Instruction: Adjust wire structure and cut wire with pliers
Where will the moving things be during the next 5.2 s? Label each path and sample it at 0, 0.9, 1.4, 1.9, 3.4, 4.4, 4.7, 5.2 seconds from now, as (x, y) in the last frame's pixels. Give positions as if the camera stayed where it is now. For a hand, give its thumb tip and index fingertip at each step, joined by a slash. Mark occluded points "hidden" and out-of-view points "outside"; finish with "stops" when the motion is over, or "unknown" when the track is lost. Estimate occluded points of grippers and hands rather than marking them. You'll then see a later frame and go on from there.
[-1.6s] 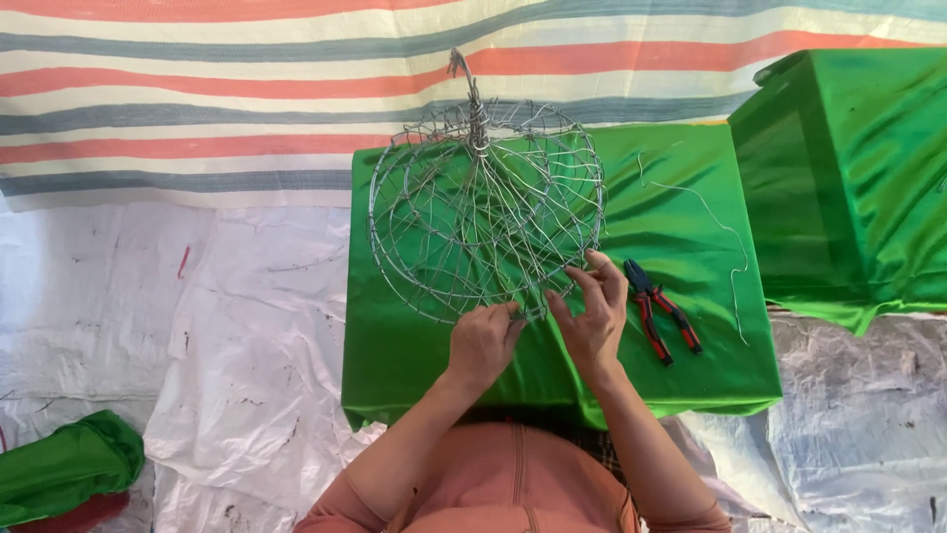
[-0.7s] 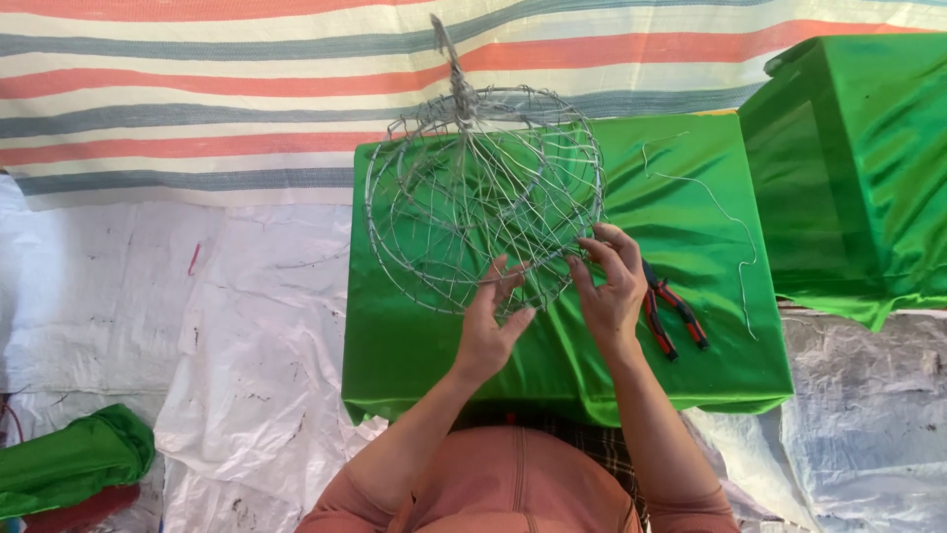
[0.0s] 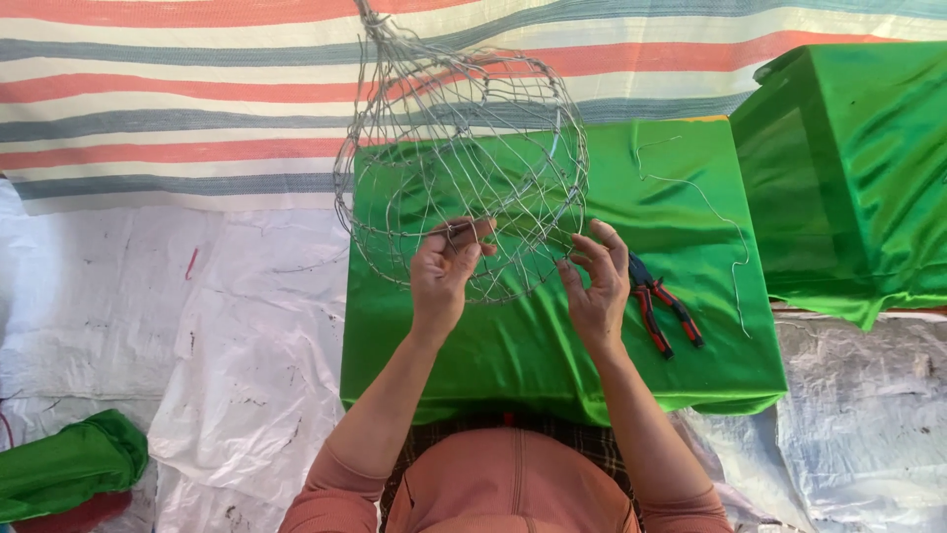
round wire basket with hook: (463, 167) (510, 179) (515, 173) (518, 171) (519, 171) (517, 171) (518, 160) (530, 146)
left hand: (477, 248)/(474, 224) (505, 271)/(504, 251) (520, 287)/(513, 265) (515, 296)/(508, 260) (503, 290)/(505, 261) (495, 292)/(492, 277) (505, 275)/(496, 271) (528, 258)/(517, 250)
right hand: (564, 259)/(578, 237) (561, 293)/(570, 281) (549, 289)/(558, 280) (554, 291)/(560, 272) (547, 281)/(538, 278) (533, 303)/(541, 257) (561, 305)/(566, 276) (521, 298)/(549, 274)

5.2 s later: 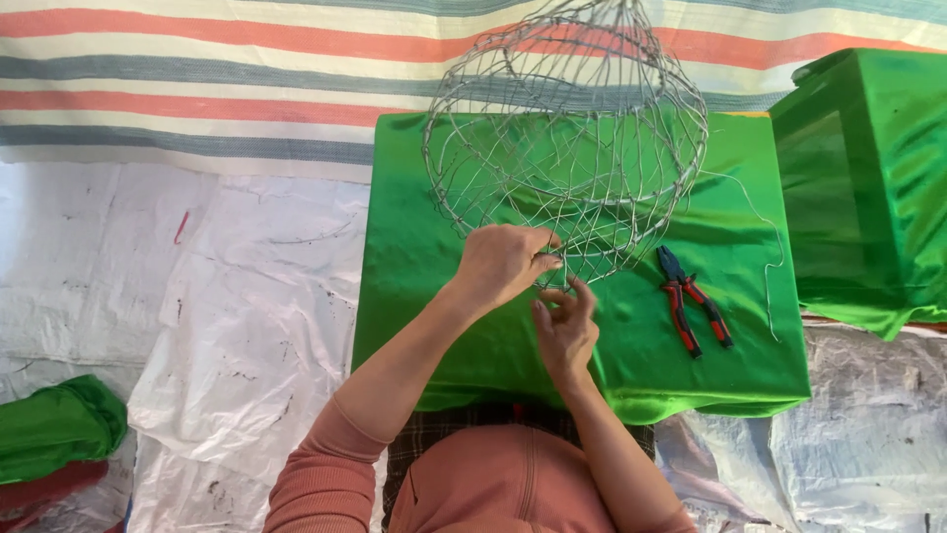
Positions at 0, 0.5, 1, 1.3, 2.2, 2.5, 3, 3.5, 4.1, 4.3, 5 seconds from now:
round wire basket with hook: (565, 145) (556, 149) (550, 167) (546, 173) (544, 170) (545, 170) (544, 173) (543, 189) (550, 217) (545, 221) (549, 229)
left hand: (557, 263)/(545, 253) (547, 276)/(534, 267) (538, 287)/(522, 289) (537, 293)/(527, 292) (537, 290)/(531, 289) (534, 295)/(534, 283) (462, 288)/(452, 259) (458, 292)/(457, 271) (487, 332)/(485, 321) (470, 341)/(470, 330) (499, 358)/(500, 333)
right hand: (539, 301)/(571, 279) (531, 293)/(540, 292) (575, 306)/(582, 296) (584, 284)/(620, 261) (609, 253)/(628, 243) (615, 249)/(627, 243) (606, 261)/(645, 230) (607, 271)/(652, 235) (565, 324)/(567, 317) (557, 317)/(561, 313) (532, 375)/(535, 356)

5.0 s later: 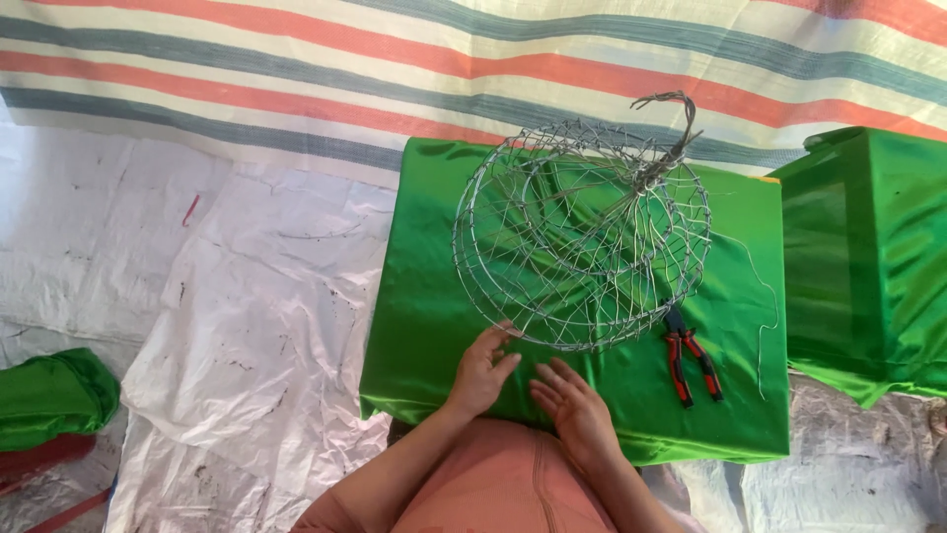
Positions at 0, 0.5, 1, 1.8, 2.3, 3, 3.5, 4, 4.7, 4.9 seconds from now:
left hand: (518, 357)/(522, 333) (548, 391)/(551, 338) (519, 369)/(518, 338) (511, 358)/(504, 323) (506, 362)/(502, 328) (525, 371)/(522, 345) (516, 364)/(509, 336) (519, 366)/(515, 318) (509, 371)/(504, 325) (477, 346)/(471, 317)
right hand: (552, 378)/(552, 359) (579, 347)/(564, 346) (571, 353)/(557, 346) (544, 355)/(548, 341) (532, 353)/(539, 351) (538, 352)/(544, 355) (543, 353)/(545, 351) (542, 346)/(552, 358) (541, 355)/(548, 363) (548, 356)/(557, 366)

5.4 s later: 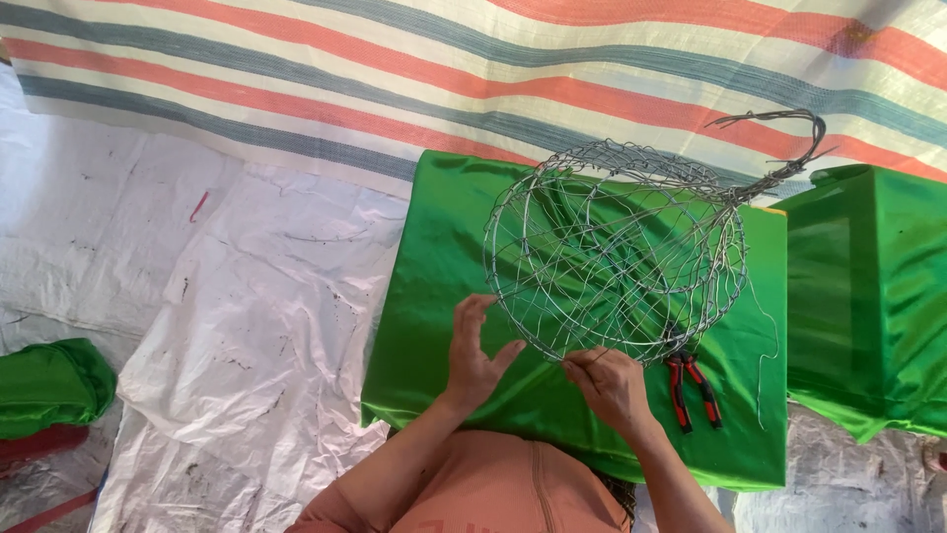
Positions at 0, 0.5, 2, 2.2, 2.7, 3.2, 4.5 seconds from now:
round wire basket with hook: (616, 252) (615, 252) (611, 256) (613, 259) (611, 255) (621, 252) (619, 212)
left hand: (524, 342)/(493, 299) (517, 334)/(498, 301) (525, 346)/(527, 328) (542, 344)/(543, 327) (530, 335)/(535, 326) (542, 330)/(541, 312) (659, 50)/(678, 42)
right hand: (566, 362)/(570, 371) (566, 364)/(572, 375) (568, 369)/(573, 356) (557, 371)/(563, 363) (554, 361)/(566, 368) (657, 367)/(659, 353) (630, 357)/(626, 331)

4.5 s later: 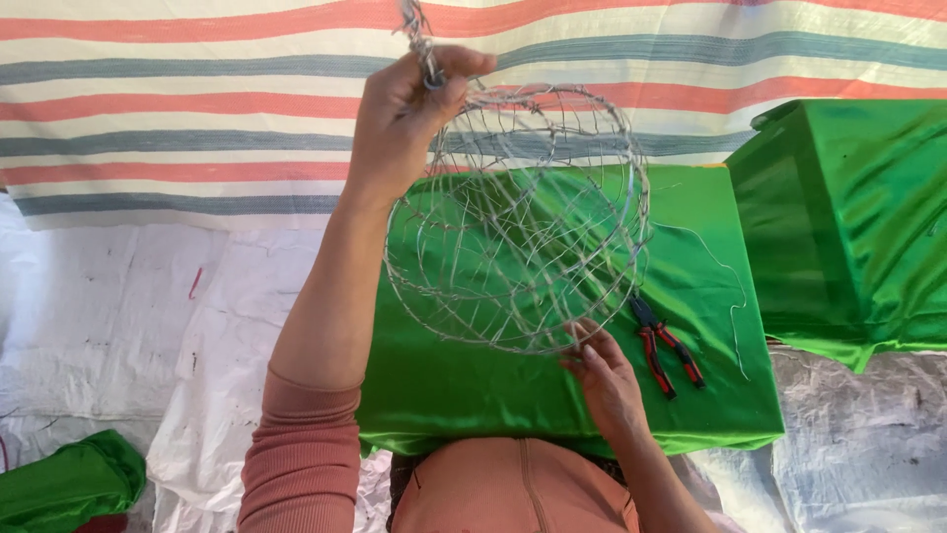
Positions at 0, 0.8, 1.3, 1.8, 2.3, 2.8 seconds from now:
round wire basket with hook: (515, 218) (490, 252) (486, 253) (474, 249) (464, 238) (463, 237)
left hand: (462, 80)/(485, 66) (505, 203)/(506, 170) (445, 217)/(441, 176) (445, 244)/(422, 196) stops
right hand: (587, 347)/(582, 323) (615, 302)/(605, 283) (625, 296)/(630, 267) (520, 253)/(525, 222) (527, 246)/(524, 225) (558, 229)/(551, 212)

